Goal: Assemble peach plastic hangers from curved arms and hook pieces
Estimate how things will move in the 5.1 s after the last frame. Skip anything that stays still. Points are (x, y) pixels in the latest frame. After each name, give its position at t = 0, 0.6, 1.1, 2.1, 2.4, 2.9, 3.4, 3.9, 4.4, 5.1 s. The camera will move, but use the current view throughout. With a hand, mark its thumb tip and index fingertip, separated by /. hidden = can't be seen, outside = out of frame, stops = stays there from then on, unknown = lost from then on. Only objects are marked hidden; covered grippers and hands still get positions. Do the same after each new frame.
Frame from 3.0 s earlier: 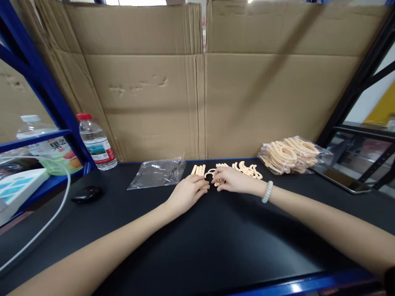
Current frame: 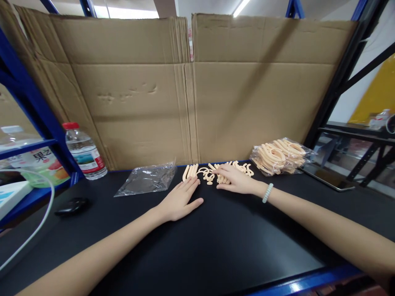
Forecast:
left hand: (203, 200)/(201, 182) (201, 199)/(199, 183) (201, 198)/(199, 184) (201, 198)/(200, 184) (201, 198)/(202, 184) (201, 198)/(202, 184) (201, 198)/(200, 181) (187, 186)/(191, 182) (186, 191)/(190, 183) (187, 190)/(189, 180)
right hand: (217, 186)/(211, 175) (208, 187)/(203, 176) (209, 186)/(203, 180) (223, 185)/(218, 180) (221, 182)/(219, 180) (224, 181)/(220, 178) (239, 164)/(236, 165) (228, 176)/(226, 178) (225, 177)/(222, 178) (209, 172)/(211, 173)

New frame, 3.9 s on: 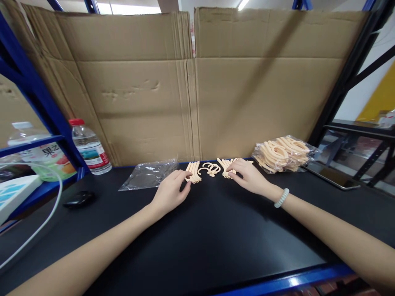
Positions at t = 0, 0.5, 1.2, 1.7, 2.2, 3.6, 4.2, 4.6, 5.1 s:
peach plastic hanger hook: (204, 169) (204, 169) (205, 162) (229, 161) (234, 181) (222, 178) (223, 180) (220, 180) (216, 177)
curved peach hanger arm: (188, 168) (188, 168) (186, 170) (185, 176) (181, 181) (196, 190) (197, 189) (199, 187) (196, 185)
left hand: (189, 181)/(193, 178) (187, 186)/(192, 180) (188, 186)/(190, 176) (188, 185)/(184, 189) (173, 193)/(181, 184) (212, 196)/(203, 196) (214, 194)/(205, 193) (214, 194)/(206, 190) (216, 193)/(206, 190)
right hand: (229, 173)/(228, 174) (227, 174)/(224, 175) (211, 169)/(213, 170) (227, 179)/(231, 180) (221, 192)/(223, 188) (219, 198)/(221, 198) (218, 195)/(220, 198) (216, 197)/(217, 199) (228, 173)/(226, 174)

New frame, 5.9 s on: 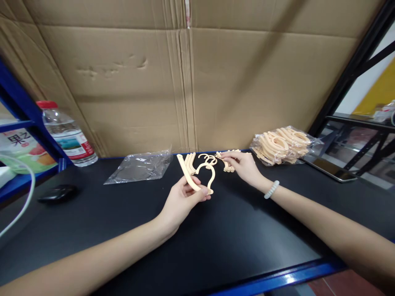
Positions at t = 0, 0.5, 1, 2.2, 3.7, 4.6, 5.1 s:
peach plastic hanger hook: (212, 170) (211, 170) (209, 172) (208, 180) (209, 178) (209, 177) (207, 175)
curved peach hanger arm: (223, 160) (213, 165) (226, 166) (220, 173) (217, 175) (220, 174) (224, 173)
left hand: (211, 189)/(200, 184) (211, 190)/(200, 184) (211, 193)/(199, 185) (213, 198)/(202, 190) (212, 198)/(200, 191) stops
right hand: (225, 157)/(219, 159) (228, 166)/(225, 164) (218, 184)/(219, 178) (214, 194)/(212, 185) (212, 196)/(211, 191) (212, 196)/(212, 192) (212, 196)/(214, 189)

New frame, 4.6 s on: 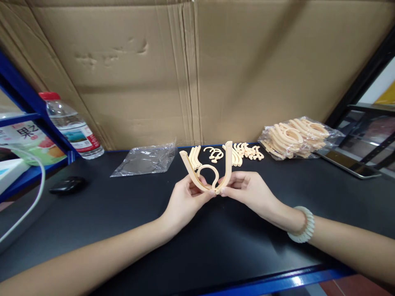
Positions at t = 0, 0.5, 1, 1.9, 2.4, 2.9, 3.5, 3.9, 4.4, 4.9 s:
peach plastic hanger hook: (215, 171) (213, 169) (209, 167) (223, 165) (221, 169) (220, 164) stops
curved peach hanger arm: (194, 176) (192, 175) (189, 174) (199, 183) (201, 186) (200, 181) (198, 177) stops
curved peach hanger arm: (228, 169) (232, 167) (237, 171) (243, 183) (242, 183) (241, 178) (238, 174) stops
left hand: (219, 192)/(206, 185) (218, 191)/(205, 185) (214, 186)/(201, 181) (195, 184)/(193, 181) (194, 185)/(195, 187) (195, 180)/(194, 183) (193, 177)/(194, 179) (192, 176)/(193, 178) (184, 180)/(192, 175) (182, 181)/(191, 176)
right hand: (218, 191)/(218, 187) (219, 192)/(220, 184) (230, 180)/(231, 175) (259, 181)/(257, 181) (259, 180)/(257, 181) (256, 177)/(255, 178) (252, 172)/(252, 173) stops

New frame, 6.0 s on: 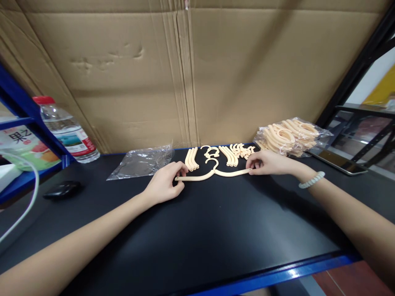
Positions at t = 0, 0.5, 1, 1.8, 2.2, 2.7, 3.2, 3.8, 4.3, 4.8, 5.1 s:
peach plastic hanger hook: (213, 150) (213, 150) (213, 150) (213, 150) (213, 150) (213, 150) (214, 151) (217, 147) (213, 143) (189, 143) (195, 135)
left hand: (178, 182)/(187, 176) (179, 181)/(187, 174) (180, 181)/(187, 175) (180, 182)/(183, 179) (181, 181)/(184, 178) (183, 165)/(185, 164) (192, 153)/(190, 149) (191, 157)/(189, 152) (192, 158)/(190, 152) unknown
right hand: (250, 172)/(249, 172) (250, 172)/(249, 172) (250, 172)/(248, 171) (251, 171)/(251, 171) (252, 171)/(250, 170) (245, 159)/(241, 161) (218, 157)/(215, 155) (217, 145)/(215, 147) (212, 137)/(211, 139) (193, 151)/(191, 147) (199, 136)/(200, 140)

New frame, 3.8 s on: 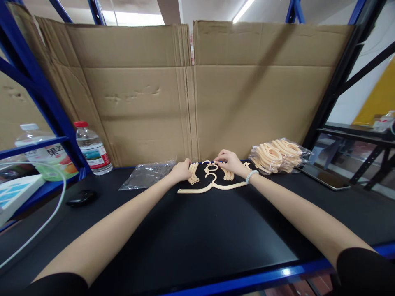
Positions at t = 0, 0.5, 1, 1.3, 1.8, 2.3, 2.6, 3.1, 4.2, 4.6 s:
peach plastic hanger hook: (215, 163) (212, 159) (193, 159) (198, 152) (229, 162) (219, 167) (218, 169) (223, 176) (217, 177) (217, 177)
curved peach hanger arm: (189, 172) (190, 171) (190, 172) (190, 172) (195, 164) (200, 191) (194, 187) (191, 190) (194, 195) (194, 194)
right hand: (216, 161)/(214, 162) (211, 154)/(211, 155) (195, 166)/(194, 162) (201, 153)/(201, 156) (230, 158)/(225, 158) (223, 175)/(222, 173) (222, 177)/(219, 175) (219, 181)/(222, 182) (215, 195)/(217, 197) (214, 194)/(218, 197)

